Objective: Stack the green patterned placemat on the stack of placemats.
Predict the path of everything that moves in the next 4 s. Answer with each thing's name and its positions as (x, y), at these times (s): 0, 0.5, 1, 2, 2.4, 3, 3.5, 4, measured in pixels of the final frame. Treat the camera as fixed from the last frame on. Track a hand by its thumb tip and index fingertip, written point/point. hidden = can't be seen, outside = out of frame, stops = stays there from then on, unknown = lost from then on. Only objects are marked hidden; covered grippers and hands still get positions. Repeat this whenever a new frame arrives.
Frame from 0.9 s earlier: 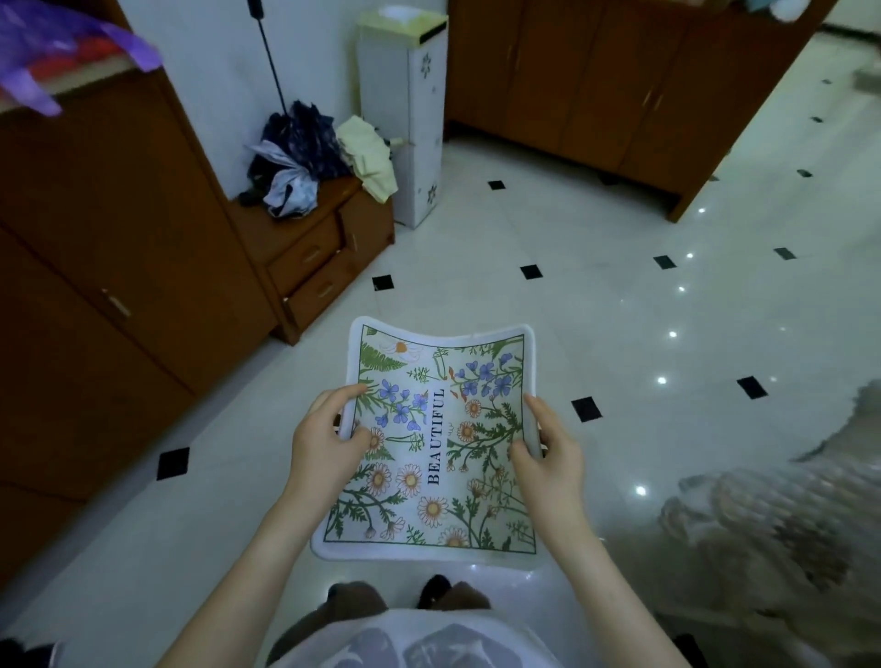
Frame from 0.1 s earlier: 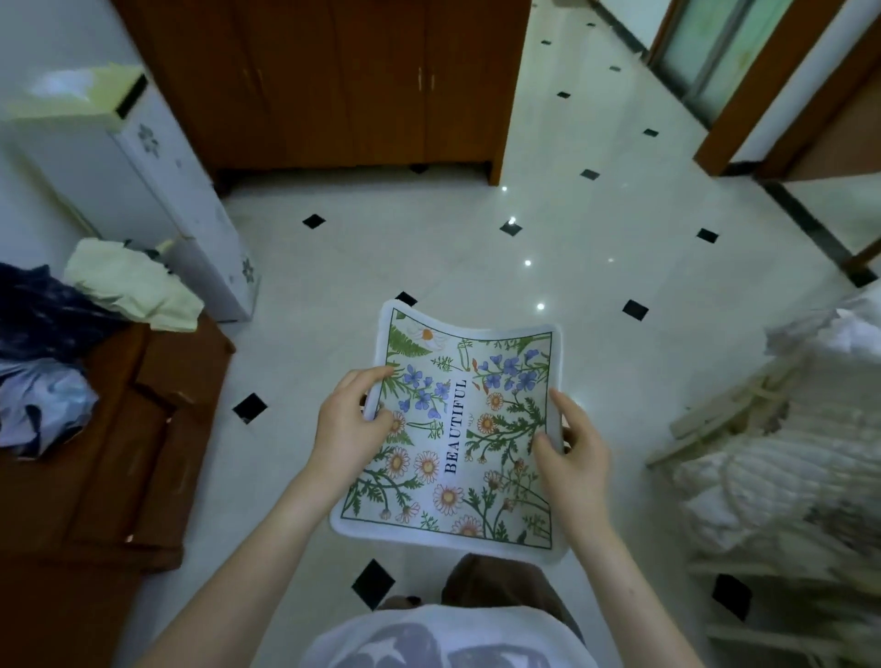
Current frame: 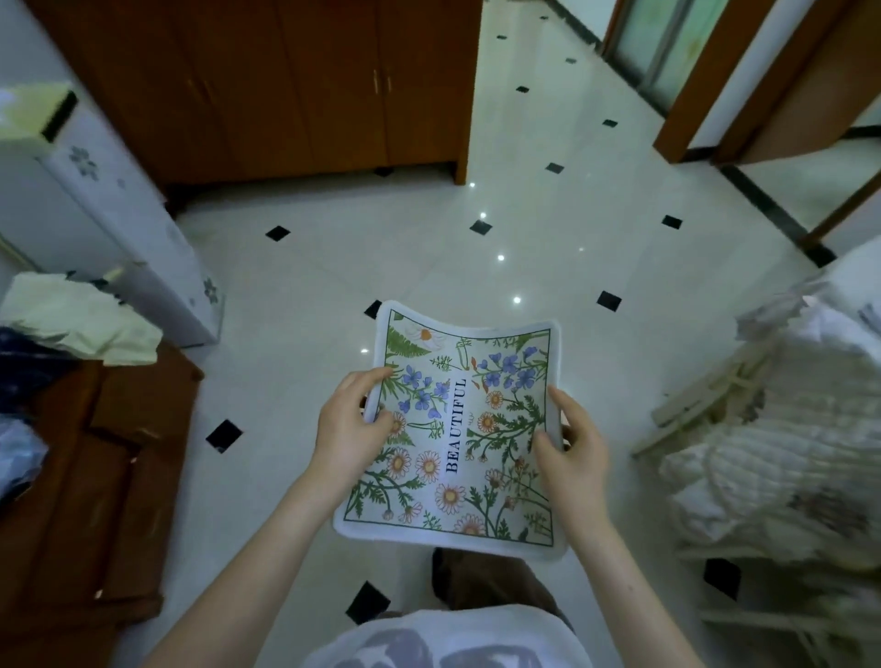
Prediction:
green floral placemat: (456, 430) (561, 259) (633, 211) (831, 199) outside outside outside outside
left hand: (388, 411)/(396, 367) (512, 242)/(521, 213) (598, 189)/(613, 167) (811, 175)/(844, 165) outside outside outside outside
right hand: (541, 435)/(546, 386) (624, 271)/(634, 238) (686, 230)/(704, 209) (869, 231)/outside outside outside outside outside

